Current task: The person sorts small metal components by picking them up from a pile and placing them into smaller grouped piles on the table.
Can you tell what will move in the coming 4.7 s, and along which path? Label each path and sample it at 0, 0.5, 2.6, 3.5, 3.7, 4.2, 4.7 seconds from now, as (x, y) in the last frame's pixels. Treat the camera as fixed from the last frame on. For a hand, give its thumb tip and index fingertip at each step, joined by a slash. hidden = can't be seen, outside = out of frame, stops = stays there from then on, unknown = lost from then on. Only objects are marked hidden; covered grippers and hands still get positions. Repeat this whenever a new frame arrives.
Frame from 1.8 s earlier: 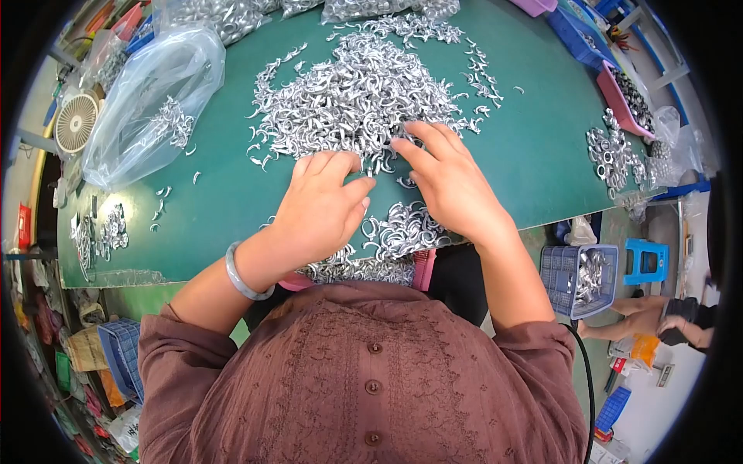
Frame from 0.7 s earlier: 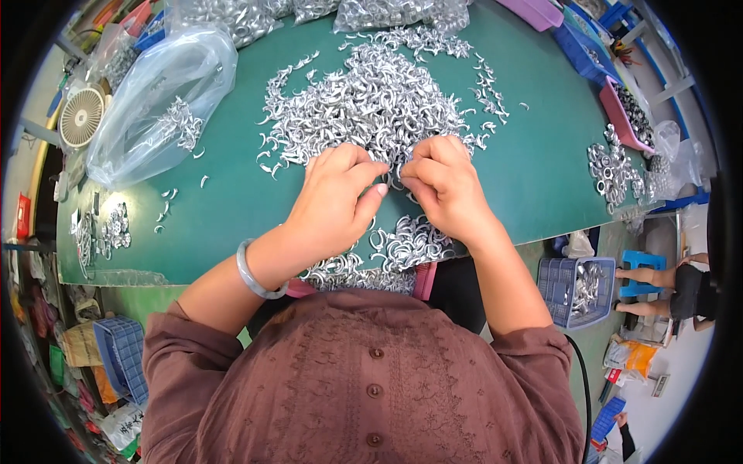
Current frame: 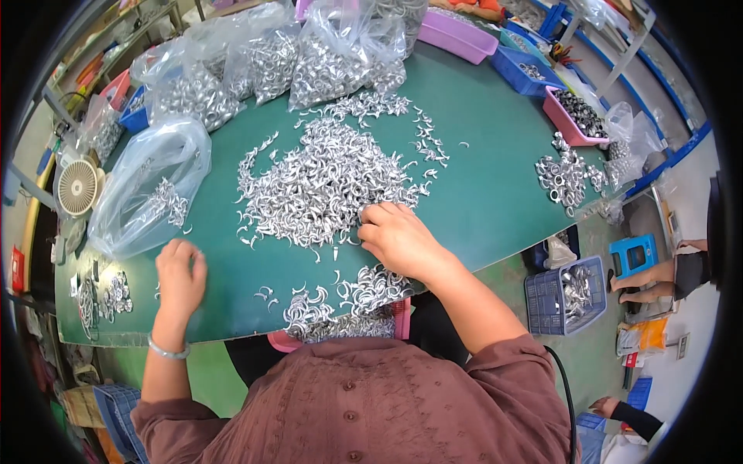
left hand: (195, 256)/(193, 256) (199, 256)/(195, 239) (293, 285)/(317, 263) (304, 278)/(330, 257) (293, 264)/(318, 238) (294, 278)/(322, 261) (318, 268)/(338, 254)
right hand: (367, 248)/(362, 236) (395, 227)/(383, 218) (392, 253)/(378, 233) (406, 266)/(395, 247) (392, 277)/(381, 250) (367, 285)/(357, 253) (397, 261)/(386, 237)

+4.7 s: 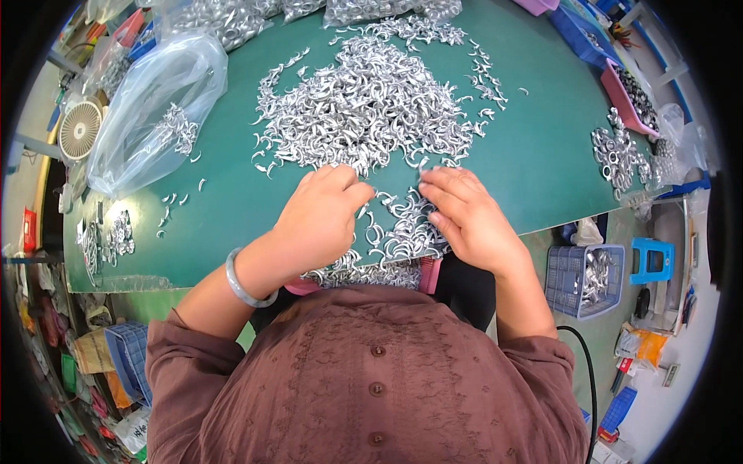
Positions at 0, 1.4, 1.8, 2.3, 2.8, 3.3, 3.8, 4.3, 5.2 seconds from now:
left hand: (343, 208)/(369, 194) (369, 203)/(393, 188) (382, 190)/(416, 164) (380, 191)/(402, 175) (383, 201)/(415, 186) (371, 218)/(409, 205) (381, 204)/(414, 185) (381, 197)/(411, 179) (406, 201)/(437, 187)
right hand: (436, 209)/(427, 179) (457, 193)/(427, 174) (473, 181)/(453, 161) (470, 202)/(451, 188) (469, 201)/(456, 187) (456, 224)/(438, 216) (467, 189)/(445, 162) (481, 179)/(455, 154) (480, 219)/(461, 200)

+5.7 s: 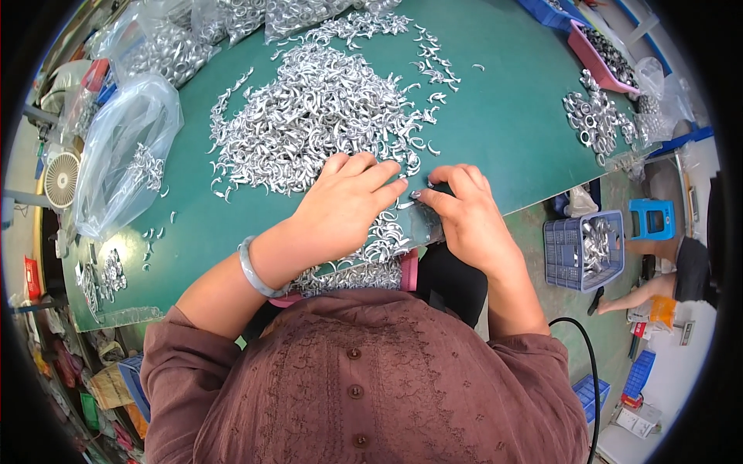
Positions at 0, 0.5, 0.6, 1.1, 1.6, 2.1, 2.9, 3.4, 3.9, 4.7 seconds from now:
left hand: (365, 205)/(400, 184) (349, 232)/(383, 221) (351, 230)/(384, 218) (359, 187)/(386, 166) (362, 189)/(391, 169) (348, 201)/(378, 185) (362, 183)/(379, 156) (356, 206)/(384, 188) (366, 194)/(394, 169) (359, 189)/(378, 176)
right hand: (444, 210)/(423, 196) (435, 218)/(412, 200) (445, 192)/(426, 169) (449, 191)/(428, 178) (450, 168)/(427, 141) (443, 175)/(417, 159) (438, 178)/(407, 161) (449, 155)/(421, 131) (451, 159)/(424, 150) (410, 140)/(409, 141)

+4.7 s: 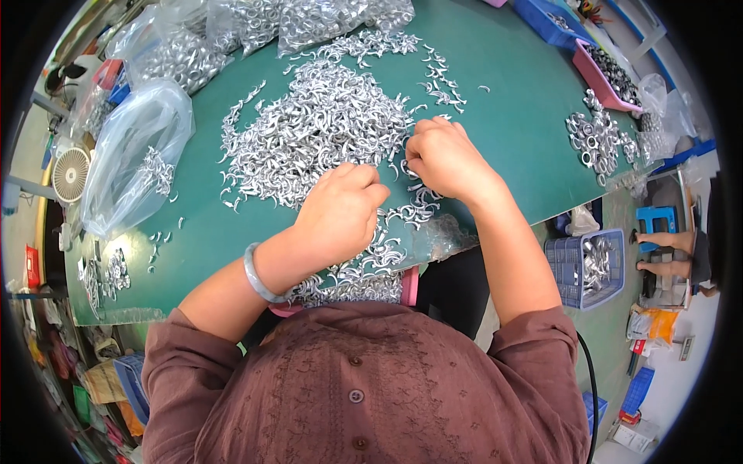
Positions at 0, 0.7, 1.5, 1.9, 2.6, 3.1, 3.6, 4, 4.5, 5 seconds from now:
small curved metal piece: hidden (381, 170) hidden hidden hidden (530, 163) stops
small heap of curved metal pieces: (369, 258) (369, 258) (369, 258) (369, 258) (369, 258) (369, 258) (369, 258) (379, 242) (384, 245) (351, 252)
left hand: (364, 206)/(383, 194) (384, 170)/(383, 180) (184, 193)/(180, 192) (198, 177)/(192, 180) (440, 162)/(428, 154) (513, 151)/(509, 141) (333, 218)/(348, 191) (358, 275)/(372, 227) (360, 294)/(377, 237) (319, 293)/(301, 218)
right hand: (415, 159)/(414, 161) (385, 173)/(386, 164) (450, 158)/(443, 145) (458, 165)/(450, 151) (545, 161)/(543, 148) (560, 184)/(559, 170) (468, 201)/(463, 184) (422, 226)/(421, 190) (405, 219)/(410, 172) (394, 241)/(392, 194)

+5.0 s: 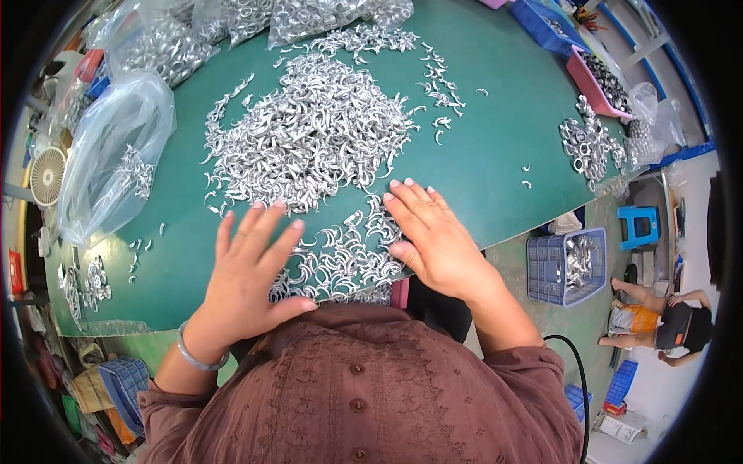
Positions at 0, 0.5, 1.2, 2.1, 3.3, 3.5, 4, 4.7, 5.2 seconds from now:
small heap of curved metal pieces: (345, 258) (343, 279) (361, 281) stops
left hand: (314, 303)/(294, 224) (350, 317)/(335, 235) (305, 247)/(304, 203) (331, 264)/(338, 225) (348, 257)/(355, 230) (349, 252)/(358, 225) (354, 257)/(366, 231) (359, 241)/(372, 212) (349, 228)/(358, 196)
right hand: (391, 247)/(389, 199) (355, 256)/(348, 209) (356, 213)/(334, 188) (409, 235)/(391, 211) (415, 236)/(400, 222) (414, 239)/(400, 227) (416, 244)/(394, 231) (412, 241)/(393, 228) (416, 226)/(410, 203)

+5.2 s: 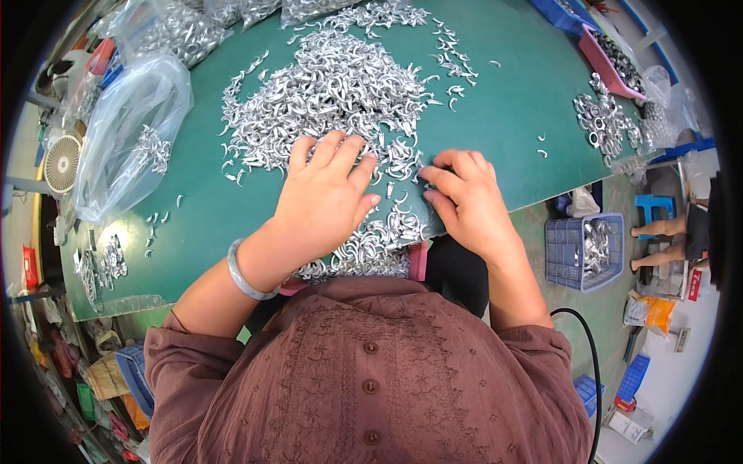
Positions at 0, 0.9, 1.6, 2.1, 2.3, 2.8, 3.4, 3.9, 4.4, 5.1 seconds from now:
left hand: (367, 195)/(375, 162) (369, 213)/(377, 192) (379, 220)/(388, 194) (359, 212)/(366, 189) (359, 212)/(365, 186) (356, 213)/(363, 189) (352, 216)/(358, 198) (362, 207)/(370, 175) (355, 206)/(357, 181) (351, 207)/(363, 186)
right hand: (433, 193)/(427, 169) (424, 206)/(427, 190) (423, 199)/(427, 191) (406, 186)/(409, 182) (421, 177)/(422, 177) (413, 206)/(410, 189) (391, 216)/(389, 191) (392, 207)/(387, 181) (401, 188)/(389, 166) (402, 196)/(393, 180)

